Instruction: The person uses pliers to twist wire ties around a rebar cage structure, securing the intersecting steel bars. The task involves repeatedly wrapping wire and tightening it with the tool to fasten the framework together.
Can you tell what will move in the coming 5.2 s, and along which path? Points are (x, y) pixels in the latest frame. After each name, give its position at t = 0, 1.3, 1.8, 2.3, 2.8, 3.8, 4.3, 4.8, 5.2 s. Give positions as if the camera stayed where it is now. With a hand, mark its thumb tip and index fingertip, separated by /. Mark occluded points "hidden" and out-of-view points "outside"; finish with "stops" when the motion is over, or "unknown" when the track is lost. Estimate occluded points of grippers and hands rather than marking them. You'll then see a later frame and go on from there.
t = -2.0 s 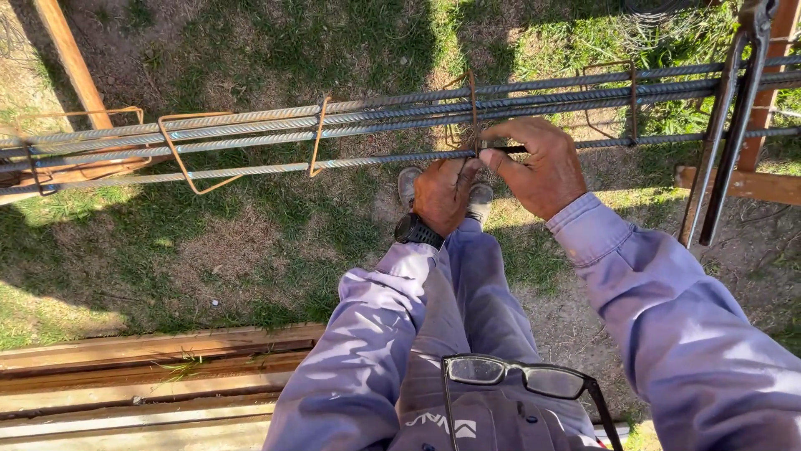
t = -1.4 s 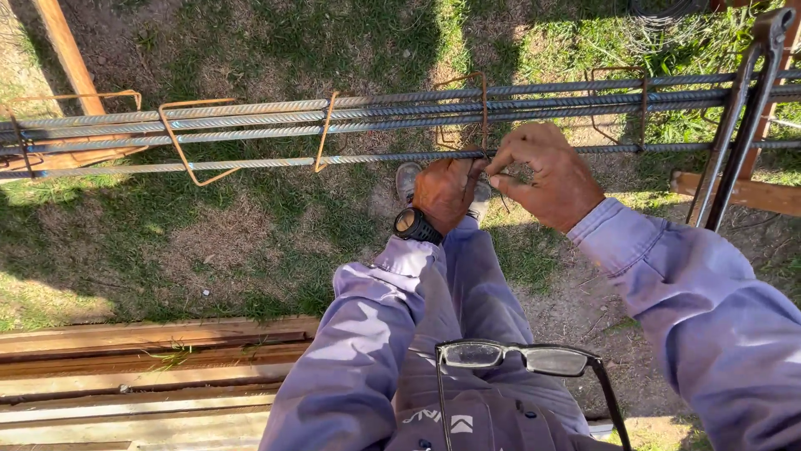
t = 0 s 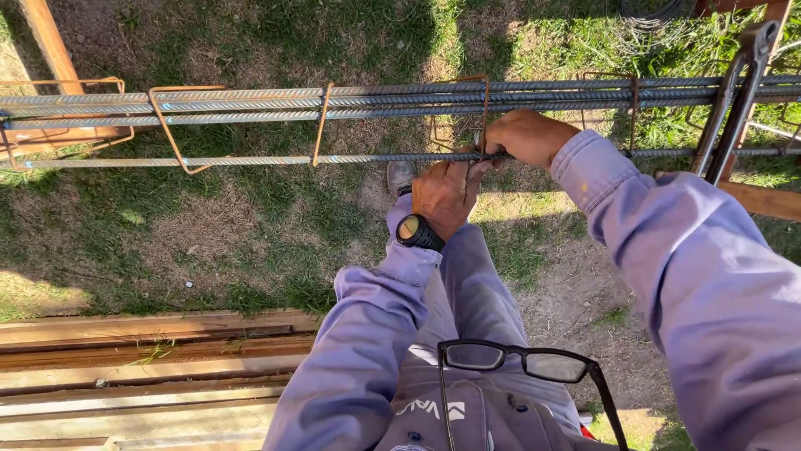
thin tie wire: (484, 159) (487, 156) (481, 162) (479, 163) (475, 161) (488, 181) (480, 210) (472, 240) (466, 263)
left hand: (482, 167)/(467, 143) (484, 166)/(475, 162) (485, 166)/(472, 168) (482, 164)/(474, 167) (480, 165)/(476, 164) (496, 188)/(467, 173) (496, 187)/(481, 190) (479, 167)/(458, 174) (473, 187)/(480, 178)
right hand: (487, 149)/(484, 156) (491, 134)/(494, 136) (492, 143)/(493, 140) (490, 141)/(483, 150) (480, 168)/(489, 144) (468, 161)/(481, 153) (477, 145)/(497, 164) (483, 149)/(490, 166) (498, 148)/(496, 154)

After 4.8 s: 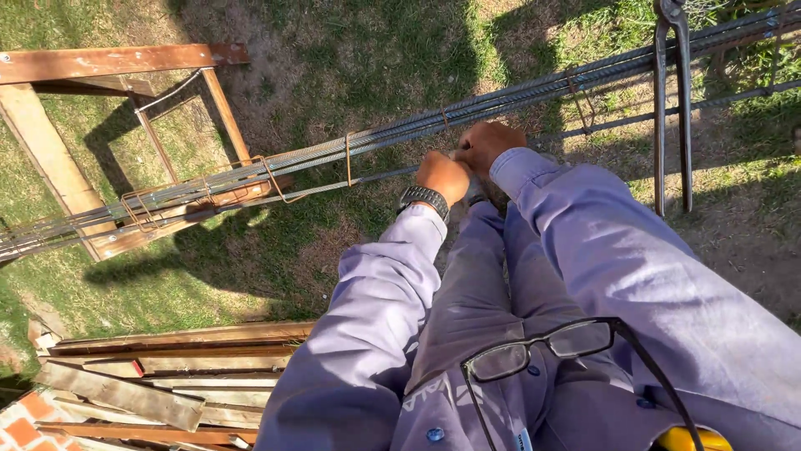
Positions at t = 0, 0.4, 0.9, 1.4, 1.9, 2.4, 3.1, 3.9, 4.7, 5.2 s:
long steel pliers: (672, 103) (672, 103) (672, 103) (674, 108) (517, 262) (489, 248) (486, 242) (468, 236) (490, 231) (465, 245)
thin tie wire: (461, 222) (458, 241) (461, 234) (444, 238) (452, 228) (456, 228) hidden hidden hidden hidden
left hand: (456, 165)/(449, 174) (453, 182)/(460, 174) (459, 186)/(467, 168) (457, 185)/(462, 166) (461, 184)/(465, 168) (462, 183)/(466, 170) (459, 183)/(465, 189) (444, 165)/(468, 170) (462, 157)/(467, 169) (481, 218)/(470, 237)
right hand: (453, 152)/(467, 164) (452, 150)/(462, 154) (483, 154)/(492, 130) (650, 185)/(671, 157) (523, 296)/(519, 282) (494, 280)/(496, 261) (474, 274)/(479, 282) (446, 298)/(456, 302) (495, 269)/(507, 282) (453, 304)/(458, 294)

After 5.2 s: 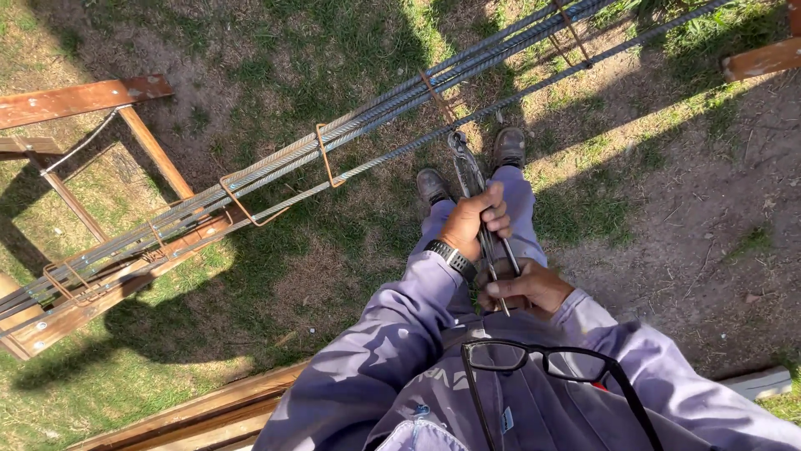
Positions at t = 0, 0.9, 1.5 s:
long steel pliers: (483, 219) (488, 213) (518, 212)
left hand: (502, 181)/(492, 207) (496, 184)/(503, 204) (537, 181)/(536, 194)
right hand: (486, 287)/(488, 275) (485, 282)/(493, 282) (525, 289)/(541, 281)

